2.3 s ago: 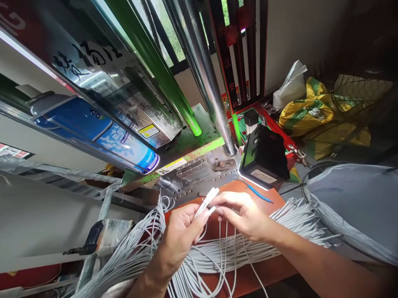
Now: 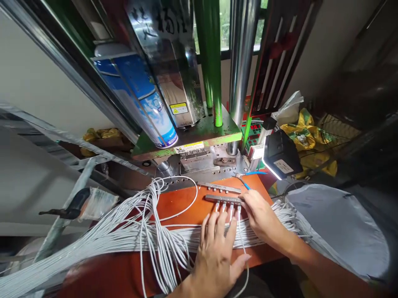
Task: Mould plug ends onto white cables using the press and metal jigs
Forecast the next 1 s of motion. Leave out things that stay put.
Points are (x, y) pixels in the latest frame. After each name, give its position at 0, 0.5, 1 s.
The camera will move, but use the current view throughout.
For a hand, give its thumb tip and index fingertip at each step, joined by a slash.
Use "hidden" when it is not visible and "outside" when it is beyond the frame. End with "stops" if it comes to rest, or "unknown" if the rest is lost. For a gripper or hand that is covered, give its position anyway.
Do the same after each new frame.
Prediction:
small bunch of white cables: (229, 215) (200, 165) (197, 170)
left hand: (248, 253)/(237, 217) (208, 179)/(211, 183) (198, 164)/(203, 158)
right hand: (243, 202)/(237, 203) (209, 143)/(208, 145) unknown

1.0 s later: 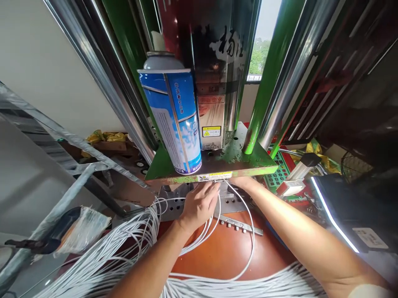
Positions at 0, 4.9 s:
small bunch of white cables: (218, 203) (218, 212)
left hand: (215, 193)/(221, 185) (142, 194)/(131, 189)

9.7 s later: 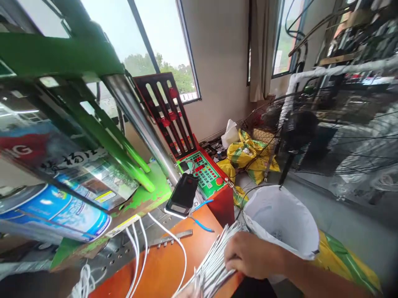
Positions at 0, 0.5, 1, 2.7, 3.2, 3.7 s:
metal jig bar: (170, 238) (170, 238) (195, 232) (199, 231) (197, 232) (197, 236)
small bunch of white cables: hidden (183, 255) (189, 260) (189, 256) (187, 263) hidden
right hand: (225, 273)/(233, 281) (192, 223)/(187, 228) (208, 239)/(205, 242) (207, 239)/(206, 244) (206, 236)/(206, 241) (206, 241)/(202, 244)

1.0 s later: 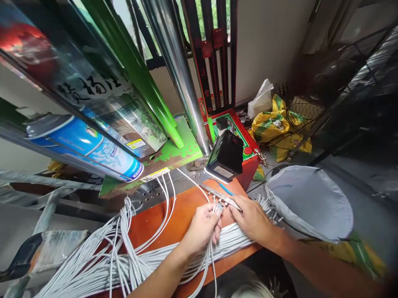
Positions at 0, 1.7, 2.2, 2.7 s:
left hand: (225, 208)/(221, 219) (224, 197)/(222, 210) (208, 197)/(209, 205) unknown

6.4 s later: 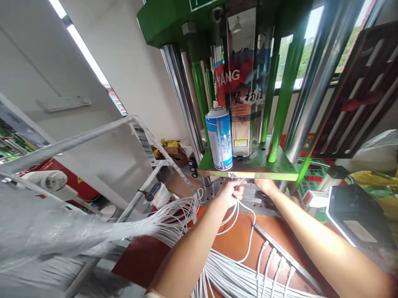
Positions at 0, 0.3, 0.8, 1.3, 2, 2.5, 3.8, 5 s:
metal jig bar: hidden hidden (262, 198) hidden hidden hidden hidden (255, 221)
small bunch of white cables: (236, 203) (237, 204) (229, 217) (243, 223) (254, 230) (259, 228) (254, 224) (169, 190)
left hand: (241, 179)/(245, 183) (242, 179)/(246, 185) (231, 220)/(235, 231) (246, 227)/(252, 240) (259, 236)/(258, 255) (263, 231)/(264, 249) (252, 222)/(257, 225) (173, 176)/(169, 169)

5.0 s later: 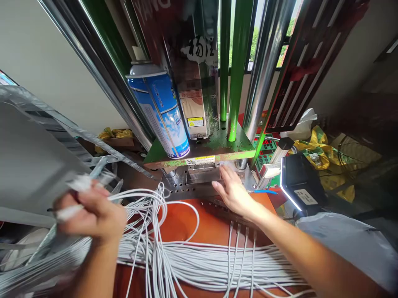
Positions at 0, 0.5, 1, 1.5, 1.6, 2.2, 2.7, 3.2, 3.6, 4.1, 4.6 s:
metal jig bar: (241, 220) (241, 220) (241, 220) (242, 225) (241, 226) (243, 224) (244, 225) (242, 226) (243, 225) (212, 166) hidden
small bunch of white cables: (241, 252) (241, 252) (241, 252) (243, 238) (243, 238) (237, 235) (238, 240) (238, 238) (240, 236) (212, 184) (209, 186)
left hand: (104, 178)/(99, 169) (187, 221)/(193, 212) (198, 235)/(204, 234) (243, 247)/(244, 247) (243, 240)/(243, 241) (244, 248)/(247, 243) (237, 232)/(231, 236) (248, 247)/(247, 241) (254, 253)/(249, 241) (222, 195)/(219, 204) (212, 176)/(214, 174)

